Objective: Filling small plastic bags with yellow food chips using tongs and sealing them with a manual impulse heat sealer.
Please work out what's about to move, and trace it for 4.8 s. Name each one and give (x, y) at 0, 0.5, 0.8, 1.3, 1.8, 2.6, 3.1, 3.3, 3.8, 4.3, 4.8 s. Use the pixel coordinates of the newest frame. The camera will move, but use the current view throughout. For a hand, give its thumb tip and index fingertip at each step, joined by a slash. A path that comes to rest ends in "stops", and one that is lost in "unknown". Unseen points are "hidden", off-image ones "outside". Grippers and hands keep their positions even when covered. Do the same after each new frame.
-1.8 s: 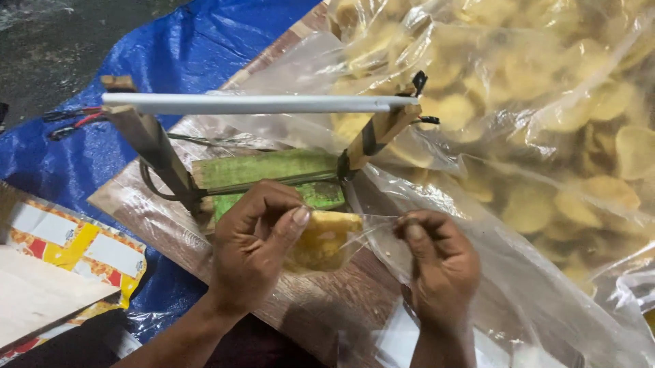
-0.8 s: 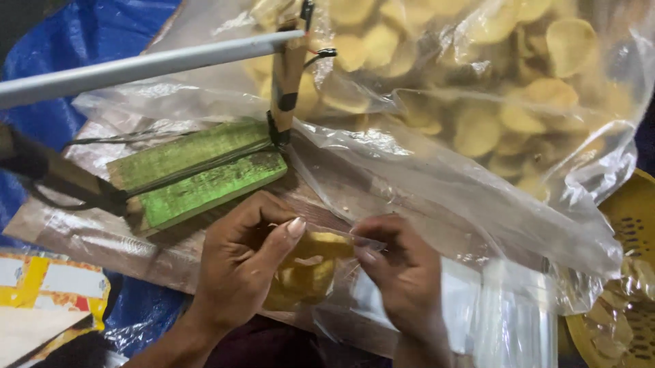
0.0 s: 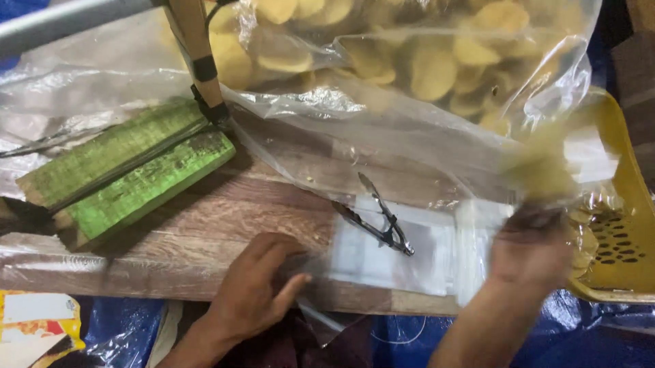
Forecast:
small clear bag filled with chips: (542, 164) (532, 257) stops
small empty clear plastic bag: (319, 298) (308, 282) (279, 288) (266, 253) (271, 254) (271, 239) (263, 245) (274, 247) (278, 217) (269, 208) (268, 204)
left hand: (306, 280)/(302, 252) (291, 281)/(299, 239) (281, 258)/(277, 254) (212, 228)/(209, 218) (199, 242)/(201, 195) (227, 236)/(220, 233) (250, 245)/(224, 214) (263, 272)/(238, 238) (257, 259)/(233, 260) (264, 258)/(251, 266) (268, 261)/(263, 265)
right hand: (566, 215)/(562, 198) (332, 286)/(336, 256) (310, 289)/(338, 232) (349, 222)/(341, 213) (348, 220)/(348, 219) (347, 216)/(350, 217) (328, 235)/(347, 219) (256, 272)/(277, 211) (266, 266)/(285, 237) (282, 255)/(293, 228) (280, 253)/(290, 221)

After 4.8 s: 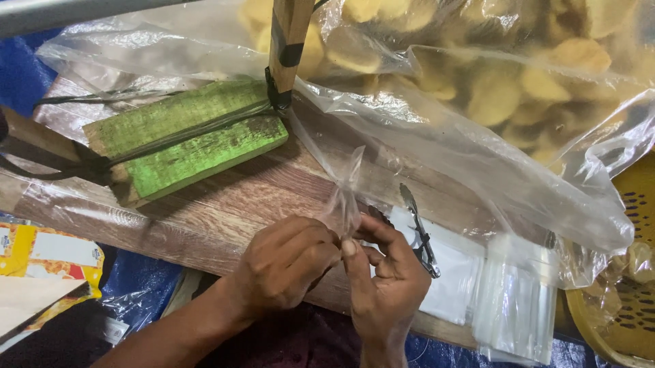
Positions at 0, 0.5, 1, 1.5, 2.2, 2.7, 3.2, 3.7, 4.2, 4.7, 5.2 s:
small empty clear plastic bag: (344, 199) (341, 223) (328, 238) (322, 240) (330, 226) (350, 214) (337, 212) (335, 225) (340, 237) (362, 225) (363, 233)
large clear sack of yellow chips: (455, 77) (455, 77) (455, 77) (455, 77) (455, 77) (455, 77) (455, 77) (455, 77) (464, 4) (455, 21) (469, 15)
left hand: (339, 253)/(332, 256) (355, 256)/(373, 211) (346, 254)/(347, 203) (342, 264)/(339, 227) (342, 264)/(332, 261) (334, 260)/(349, 241) (305, 257)/(321, 239) (281, 252)/(303, 215) (299, 265)/(318, 222) (319, 263)/(332, 231) (318, 260)/(338, 247)
right hand: (346, 248)/(360, 219) (357, 254)/(359, 251) (362, 254)/(366, 253) (359, 246)/(363, 248) (350, 250)/(371, 223) (335, 244)/(395, 210) (330, 274)/(336, 231) (456, 179)/(533, 133) (519, 6)/(498, 11) outside outside

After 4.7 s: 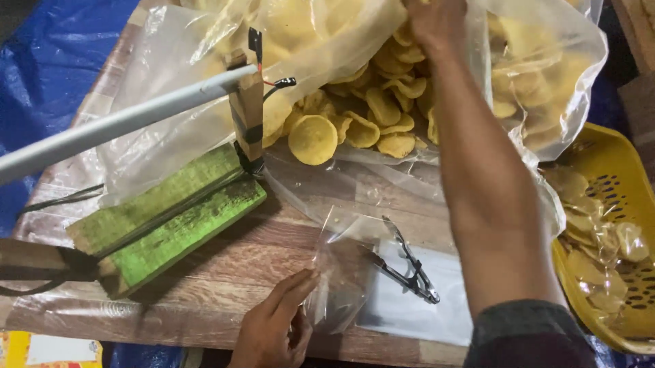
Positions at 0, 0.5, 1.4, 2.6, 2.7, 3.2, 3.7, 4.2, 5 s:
small empty clear plastic bag: (343, 271) (346, 277) (329, 253) (324, 264) (325, 265) (308, 256) (304, 265) (294, 267) (292, 269)
metal tongs with black tips: (406, 266) (406, 266) (399, 273) (424, 127) (415, 133) (437, 174) (383, 137) (361, 168) (376, 152)
large clear sack of yellow chips: (394, 66) (403, 64) (395, 51) stops
large round yellow chip: hidden hidden hidden hidden hidden (328, 180) (314, 210) stops
left hand: (307, 317)/(314, 283) (306, 313)/(324, 295) (284, 308)/(292, 270) (282, 309)/(287, 276) (281, 309)/(285, 279) (266, 307)/(263, 272) (256, 305)/(254, 267) (257, 302)/(255, 266) (257, 305)/(251, 269)
right hand: outside (409, 33)/outside (401, 298)/(413, 271) (429, 140)/(433, 118) (423, 150)/(428, 139) (451, 199)/(455, 169) (378, 147)/(390, 135) (376, 185)/(372, 149) (391, 167)/(382, 141)

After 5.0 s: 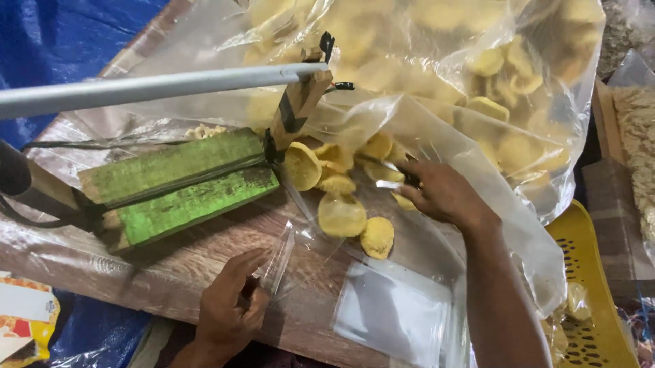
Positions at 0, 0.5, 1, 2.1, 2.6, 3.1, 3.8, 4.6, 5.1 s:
small empty clear plastic bag: (302, 264) (303, 263) (311, 251) (318, 258) (318, 258) (318, 266) (316, 264) (315, 263) (315, 271)
metal tongs with black tips: (391, 174) (351, 148) (382, 206) (490, 146) (424, 183) (476, 138) (357, 126) (265, 57) (295, 77)
large clear sack of yellow chips: (425, 90) (425, 90) (425, 90) (425, 90) (434, 98) (440, 105) (431, 101) stops
large round yellow chip: (342, 215) (342, 215) (364, 259) (361, 263) stops
round cupped yellow chip: (301, 166) (308, 160) (344, 185) stops
small rough yellow chip: (377, 237) (377, 237) (398, 250) (402, 257) stops
curled yellow chip: (337, 185) (337, 185) (367, 229) (377, 241) stops
oval yellow chip: hidden (354, 159) (379, 209) (390, 219) stops
right hand: (404, 189)/(398, 165) (371, 154)/(380, 145) (401, 217)/(399, 195) (469, 169)/(515, 149) (434, 202)/(444, 191) (449, 162)/(431, 161) (358, 150)/(349, 151) (294, 97)/(279, 92) (316, 120)/(316, 125)

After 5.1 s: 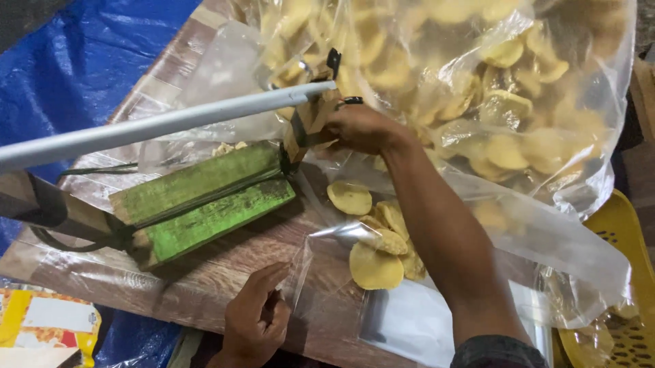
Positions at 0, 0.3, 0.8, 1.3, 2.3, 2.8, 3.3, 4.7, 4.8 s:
small empty clear plastic bag: (330, 276) (328, 274) (327, 262) (342, 243) (334, 252) (337, 257) (337, 255) (352, 269) (350, 266)
metal tongs with black tips: (299, 87) (358, 113) (398, 178) (449, 295) (430, 336) outside (421, 357) (457, 295) (457, 294)
large clear sack of yellow chips: (440, 100) (443, 105) (452, 160) stops
large round yellow chip: (376, 266) (376, 266) (376, 266) (376, 266) (400, 292) (366, 353) (381, 315) (423, 263) (419, 265)
left hand: (278, 304)/(285, 271) (278, 305)/(284, 269) (280, 291)/(287, 257) (323, 283)/(347, 253) (344, 299)/(354, 275) (347, 311)/(363, 286) (350, 328)/(371, 290) (351, 287)/(375, 250) (362, 288)/(375, 249)
right hand: (322, 127)/(323, 131) (355, 130)/(344, 137) (410, 208)/(403, 206) (468, 324)/(457, 305) (452, 360)/(439, 351) outside outside (454, 327)/(457, 293) (459, 318)/(467, 288)

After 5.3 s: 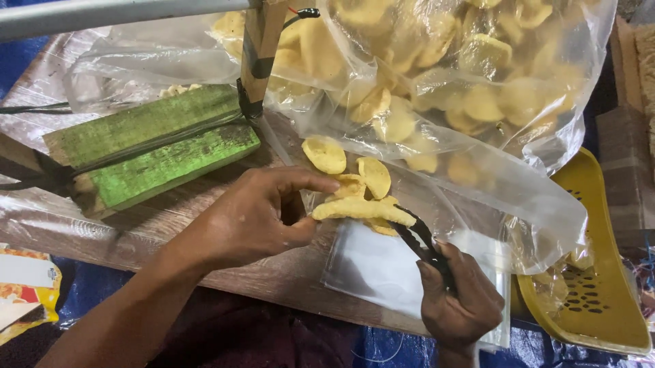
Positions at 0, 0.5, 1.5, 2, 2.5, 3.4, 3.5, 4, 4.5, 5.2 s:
small empty clear plastic bag: (304, 206) (301, 191) (289, 176) (273, 162) (273, 155) hidden hidden hidden hidden (321, 229)
metal tongs with black tips: (422, 243) (415, 251) (403, 237) (379, 214) (378, 211) (397, 254) (386, 259) (361, 262) (350, 252) (328, 244)
large round yellow chip: (363, 212) (358, 210) (357, 206) (346, 200) (332, 188) (352, 221) (343, 229) (337, 237) (325, 221) (311, 205)
left hand: (310, 231)/(337, 192) (318, 212)/(334, 192) (324, 222)/(350, 188) (339, 248)/(347, 183) (354, 263)/(355, 192) (324, 200)/(333, 193) (328, 211)/(331, 209) (337, 248)/(339, 242) (250, 221)/(201, 187) (308, 261)/(305, 258)
right hand: (426, 259)/(440, 245) (422, 280)/(442, 253) (424, 263)/(436, 248) (406, 237)/(414, 226) (406, 227)/(407, 218) (408, 278)/(411, 252) (402, 284)/(403, 256) (359, 275)/(356, 256) (376, 273)/(368, 259) (346, 272)/(342, 255)

